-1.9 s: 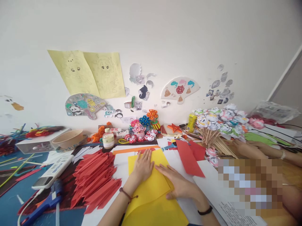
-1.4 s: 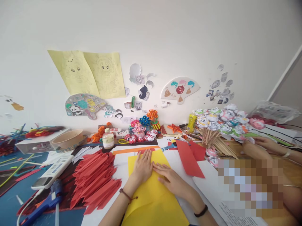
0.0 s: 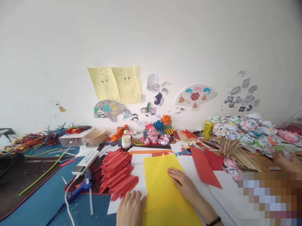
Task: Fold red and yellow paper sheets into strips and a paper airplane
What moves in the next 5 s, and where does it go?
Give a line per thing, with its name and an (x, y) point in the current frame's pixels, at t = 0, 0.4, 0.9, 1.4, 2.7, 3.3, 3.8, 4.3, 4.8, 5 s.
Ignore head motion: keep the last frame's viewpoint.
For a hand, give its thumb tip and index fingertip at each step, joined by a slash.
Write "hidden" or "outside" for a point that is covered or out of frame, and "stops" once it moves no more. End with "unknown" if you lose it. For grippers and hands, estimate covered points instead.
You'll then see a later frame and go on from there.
yellow paper sheet with pointed tip: (165, 196) (166, 191) (163, 190) (164, 183) (201, 182) (175, 183) (175, 187) (177, 180) (178, 170) (178, 169)
square yellow paper sheet: (152, 168) (152, 168) (152, 168) (152, 168) (169, 182) (147, 145) (147, 150) (148, 154) (161, 202) (159, 201)
left hand: (143, 195)/(141, 199) (146, 192)/(146, 194) (148, 173)/(149, 174) (148, 165)/(149, 167) (150, 163)/(149, 162) (127, 145)/(125, 144) unknown
right hand: (172, 179)/(166, 172) (176, 171)/(174, 163) (180, 166)/(180, 173) (180, 168)/(179, 172) (198, 163)/(195, 164) (191, 164)/(187, 162) (188, 165)/(185, 163) (192, 162)/(190, 161) (193, 163)/(192, 159) (194, 163)/(192, 159)

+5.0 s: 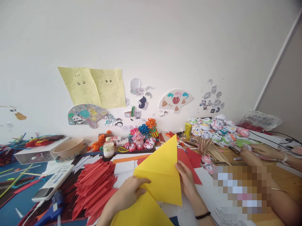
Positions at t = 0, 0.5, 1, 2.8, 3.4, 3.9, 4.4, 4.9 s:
yellow paper sheet with pointed tip: (162, 173) (161, 172) (169, 164) (159, 187) (154, 187) (162, 193) (157, 195) (157, 196)
square yellow paper sheet: (143, 213) (135, 208) (137, 204) (118, 198) stops
left hand: (143, 190)/(151, 182) (130, 180)/(134, 184) (128, 171)/(132, 159) (137, 179)/(136, 182) (138, 171)/(142, 167) (144, 203)/(150, 198) (151, 205)/(152, 195) (152, 205)/(152, 194)
right hand: (176, 165)/(175, 161) (177, 164)/(175, 161) (188, 161)/(191, 155) (175, 182)/(177, 184) (168, 198)/(161, 188) (172, 196)/(167, 190) (167, 199)/(160, 187) (164, 195)/(158, 183)

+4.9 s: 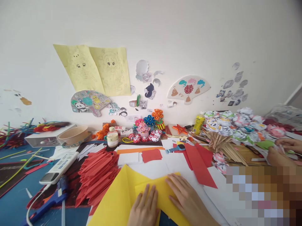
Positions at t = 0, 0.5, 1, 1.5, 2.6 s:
left hand: (157, 204)/(158, 192) (150, 201)/(150, 187) (144, 197)/(144, 186) (154, 194)/(155, 180) (162, 194)/(163, 178)

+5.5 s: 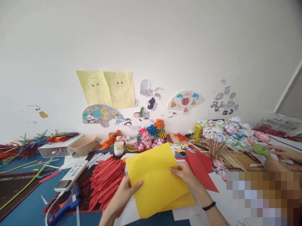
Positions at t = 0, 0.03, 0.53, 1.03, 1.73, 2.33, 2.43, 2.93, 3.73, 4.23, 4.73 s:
square yellow paper sheet: (157, 179) (157, 179) (156, 171) (160, 175) (157, 178) (154, 177) (154, 176) (154, 175) (154, 175) (154, 179) (157, 179)
left hand: (143, 180)/(145, 174) (143, 179)/(146, 173) (139, 184)/(150, 171) (139, 190)/(154, 175) (151, 165)/(146, 153) (155, 161)/(152, 156) (155, 161)/(152, 156) (155, 161)/(152, 157) (154, 158)/(153, 157) (146, 151)/(144, 160) (147, 154)/(146, 163)
right hand: (170, 169)/(169, 171) (171, 168)/(169, 169) (167, 160)/(162, 158) unknown

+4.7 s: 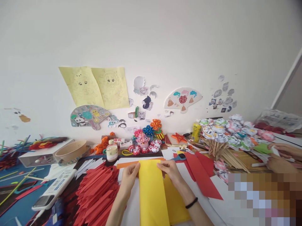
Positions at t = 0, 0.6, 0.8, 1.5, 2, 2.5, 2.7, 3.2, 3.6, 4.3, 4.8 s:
square yellow paper sheet: (152, 192) (153, 193) (152, 192) (153, 189) (155, 189) (154, 188) (152, 192) (150, 183) (156, 181) (163, 194) (147, 173)
left hand: (141, 162)/(140, 173) (144, 168)/(142, 178) (145, 173)/(143, 182) (142, 188)/(137, 203) (142, 199)/(142, 210) (141, 201)/(139, 218) (140, 188)/(140, 195) (141, 174)/(141, 181) (141, 174)/(137, 166) (148, 181)/(149, 178) (138, 180)/(137, 178)
right hand: (157, 163)/(162, 174) (161, 161)/(166, 172) (162, 160)/(166, 171) (163, 159)/(168, 170) (164, 159)/(168, 168) (165, 159)/(169, 169) (163, 160)/(166, 170) (156, 169)/(153, 170) (156, 168)/(157, 171) (170, 169)/(170, 168) (176, 175)/(168, 168)

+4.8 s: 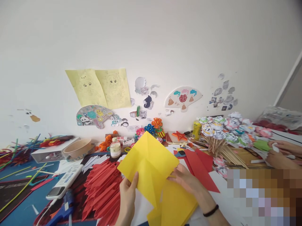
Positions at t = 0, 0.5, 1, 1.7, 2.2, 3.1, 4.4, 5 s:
square yellow paper sheet: (148, 166) (148, 169) (146, 168) (147, 170) (147, 172) (148, 170) (150, 180) (151, 179)
left hand: (139, 172)/(139, 171) (139, 175)/(138, 169) (137, 176)/(134, 168) (131, 171)/(131, 166) (132, 173)/(132, 167) (134, 176)/(132, 169) (140, 169)/(139, 165) (138, 170)/(139, 164)
right hand: (174, 168)/(167, 162) (163, 159)/(160, 160) (164, 161)/(158, 157) (165, 163)/(159, 157) (165, 164)/(158, 158) (163, 168)/(159, 157) (165, 169)/(161, 167) (165, 168)/(163, 168)

